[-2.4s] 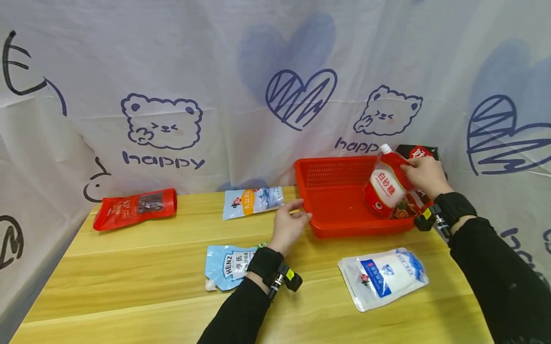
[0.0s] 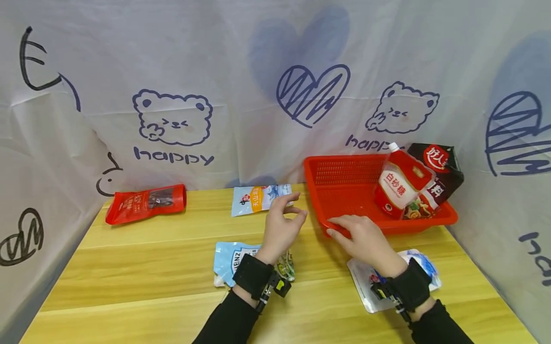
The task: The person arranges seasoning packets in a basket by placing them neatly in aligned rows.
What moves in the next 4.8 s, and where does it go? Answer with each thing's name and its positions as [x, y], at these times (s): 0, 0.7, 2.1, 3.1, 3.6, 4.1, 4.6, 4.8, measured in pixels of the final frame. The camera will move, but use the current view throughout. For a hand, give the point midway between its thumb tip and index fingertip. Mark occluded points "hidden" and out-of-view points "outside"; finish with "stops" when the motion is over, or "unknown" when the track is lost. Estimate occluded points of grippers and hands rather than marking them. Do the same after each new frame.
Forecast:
red dried chili packet: [147, 204] [147, 204] [147, 203] [155, 192] [169, 192] [202, 202] [231, 211] [241, 216]
left hand: [300, 201] [222, 182] [169, 200] [174, 189] [188, 188] [219, 199] [249, 210] [259, 213]
right hand: [323, 224] [323, 225] [323, 225] [323, 224] [323, 224] [322, 220] [307, 205] [295, 206]

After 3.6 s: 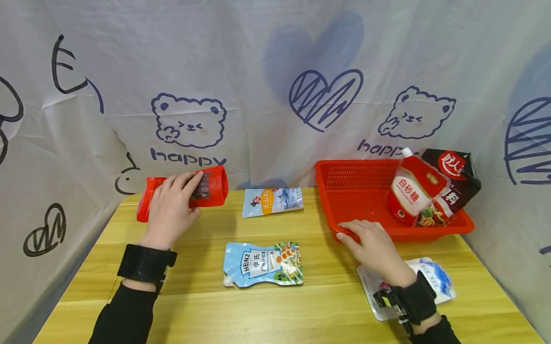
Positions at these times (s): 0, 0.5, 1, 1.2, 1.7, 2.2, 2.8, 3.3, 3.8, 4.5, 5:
red dried chili packet: [183, 192] [215, 203] [243, 212] [252, 218] [265, 224] [274, 219] [278, 211] [274, 214] [271, 215] [275, 240] [280, 248]
left hand: [201, 189] [231, 200] [260, 212] [269, 215] [281, 225] [273, 214] [240, 194] [250, 203] [246, 203] [262, 223] [270, 229]
right hand: [333, 228] [332, 224] [317, 209] [305, 210] [299, 213] [306, 211] [315, 209] [311, 212] [309, 209] [289, 228] [285, 238]

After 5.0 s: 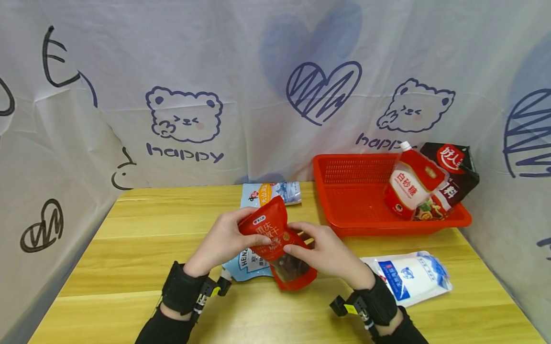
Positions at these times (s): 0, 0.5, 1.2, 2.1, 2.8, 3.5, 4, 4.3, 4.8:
red dried chili packet: [277, 244] [280, 234] [289, 215] [289, 231] [298, 235] [352, 174] [382, 160] [381, 167] [387, 182]
left hand: [267, 224] [263, 209] [276, 219] [273, 232] [283, 229] [296, 192] [329, 210] [336, 222] [337, 224]
right hand: [283, 233] [288, 224] [297, 214] [309, 207] [315, 214] [371, 163] [385, 150] [384, 155] [385, 165]

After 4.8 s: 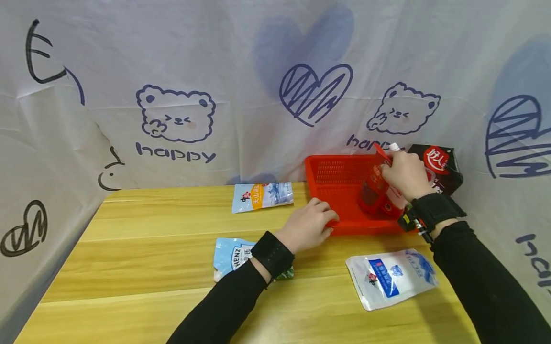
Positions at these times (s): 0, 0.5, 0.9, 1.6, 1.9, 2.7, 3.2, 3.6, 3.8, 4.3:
light blue Heinz salad dressing pouch: [244, 257] [244, 257] [244, 257] [244, 257] [244, 257] [244, 257] [244, 257] [244, 257] [263, 257] [263, 258]
left hand: [329, 223] [330, 223] [330, 224] [328, 223] [328, 223] [312, 216] [275, 219] [263, 240] [263, 244] [263, 247]
right hand: [375, 166] [377, 172] [378, 168] [354, 186] [342, 210] [334, 222] stops

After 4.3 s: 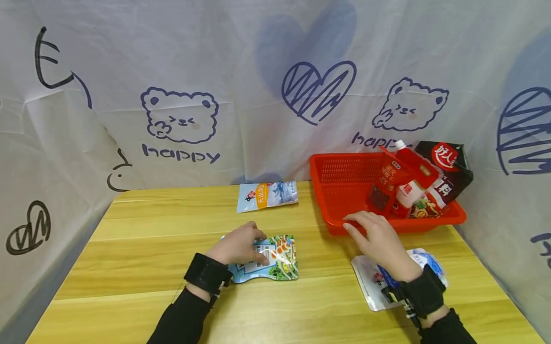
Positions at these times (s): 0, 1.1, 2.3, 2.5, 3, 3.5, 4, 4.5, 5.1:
light blue Heinz salad dressing pouch: [259, 258] [257, 230] [255, 223] [258, 223] [263, 217] [269, 226] [266, 228] hidden hidden
left hand: [267, 247] [268, 226] [271, 221] [271, 221] [254, 211] [252, 215] [251, 216] [258, 220] [264, 223]
right hand: [339, 221] [336, 212] [287, 217] [288, 216] [295, 211] [295, 212] [293, 213] [287, 225] [285, 232]

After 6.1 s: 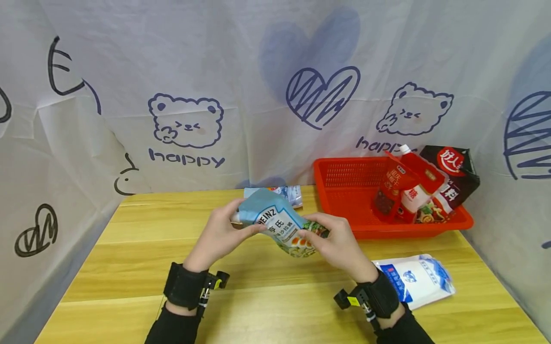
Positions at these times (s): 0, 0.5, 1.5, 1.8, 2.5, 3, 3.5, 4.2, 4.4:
light blue Heinz salad dressing pouch: [282, 224] [282, 226] [285, 240] [286, 238] [287, 229] [291, 236] [322, 204] [368, 174] [367, 180]
left hand: [261, 213] [261, 217] [274, 228] [273, 216] [278, 229] [280, 232] [290, 204] [327, 216] [335, 224]
right hand: [295, 226] [292, 226] [291, 231] [294, 226] [299, 214] [305, 218] [340, 191] [377, 160] [374, 164]

